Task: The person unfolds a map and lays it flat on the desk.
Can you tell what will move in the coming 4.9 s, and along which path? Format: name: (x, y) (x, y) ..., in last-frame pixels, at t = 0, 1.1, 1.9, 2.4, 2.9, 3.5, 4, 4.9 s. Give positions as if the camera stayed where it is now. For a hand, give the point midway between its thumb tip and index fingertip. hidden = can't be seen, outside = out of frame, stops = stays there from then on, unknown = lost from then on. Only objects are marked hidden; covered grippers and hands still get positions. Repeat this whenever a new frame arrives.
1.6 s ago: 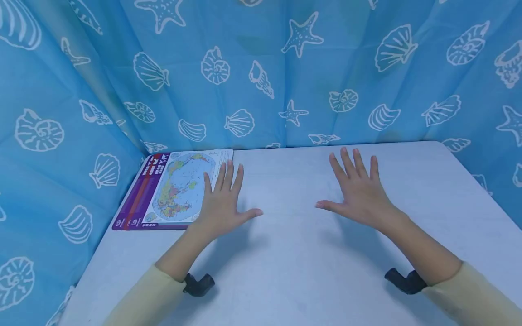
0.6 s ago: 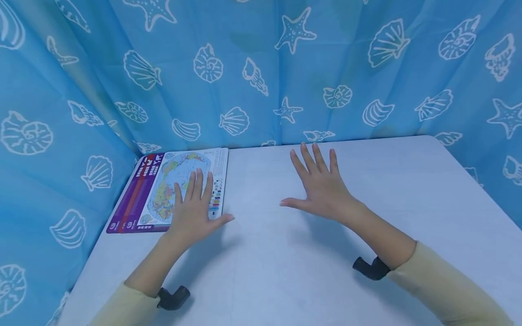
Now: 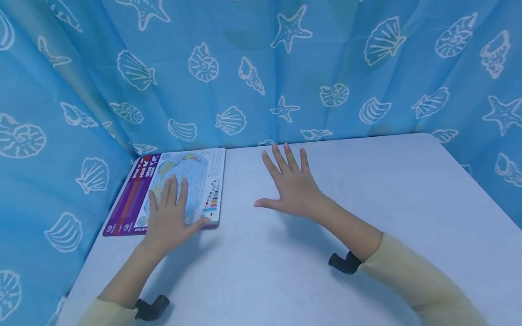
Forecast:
left hand: (205, 198) (167, 201) (160, 201) (158, 204) (155, 207) (157, 210) (154, 207) (149, 205)

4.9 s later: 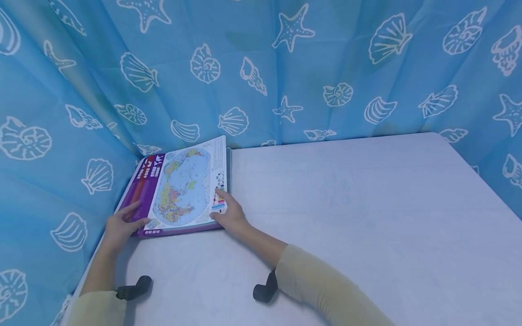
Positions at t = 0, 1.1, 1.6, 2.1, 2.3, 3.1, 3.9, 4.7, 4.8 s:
purple-edged foldout world map: (181, 188) (195, 184) (206, 184) (216, 182) (221, 182) (242, 178) (265, 177) stops
left hand: (153, 205) (162, 199) (171, 200) (181, 200) (184, 199) (205, 195) (231, 193) (234, 197) (234, 199)
right hand: (219, 200) (234, 199) (245, 197) (256, 196) (259, 195) (281, 190) (307, 188) stops

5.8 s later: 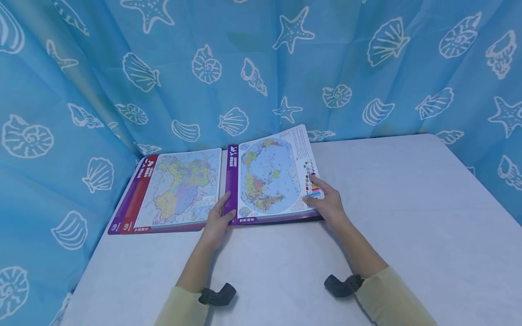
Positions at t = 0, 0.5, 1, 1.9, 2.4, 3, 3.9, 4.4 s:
purple-edged foldout world map: (270, 177) (273, 174) (279, 170) (296, 162) (306, 163) (313, 162) (328, 158) (336, 155)
right hand: (309, 185) (313, 181) (320, 176) (342, 164) (358, 158) (375, 152) (411, 144) (436, 144)

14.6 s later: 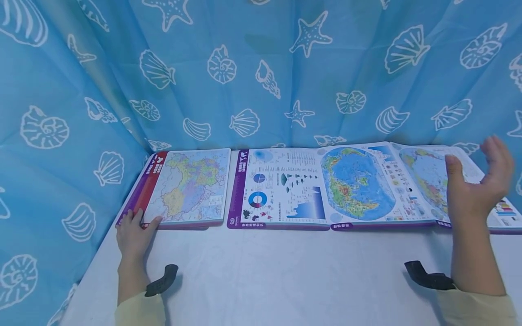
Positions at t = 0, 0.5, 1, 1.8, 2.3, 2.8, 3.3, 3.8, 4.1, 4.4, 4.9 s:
right hand: (465, 144) (440, 134) (410, 128) (352, 130) (316, 133) (278, 133) (244, 151) (235, 162) (227, 170) (222, 181) (221, 197)

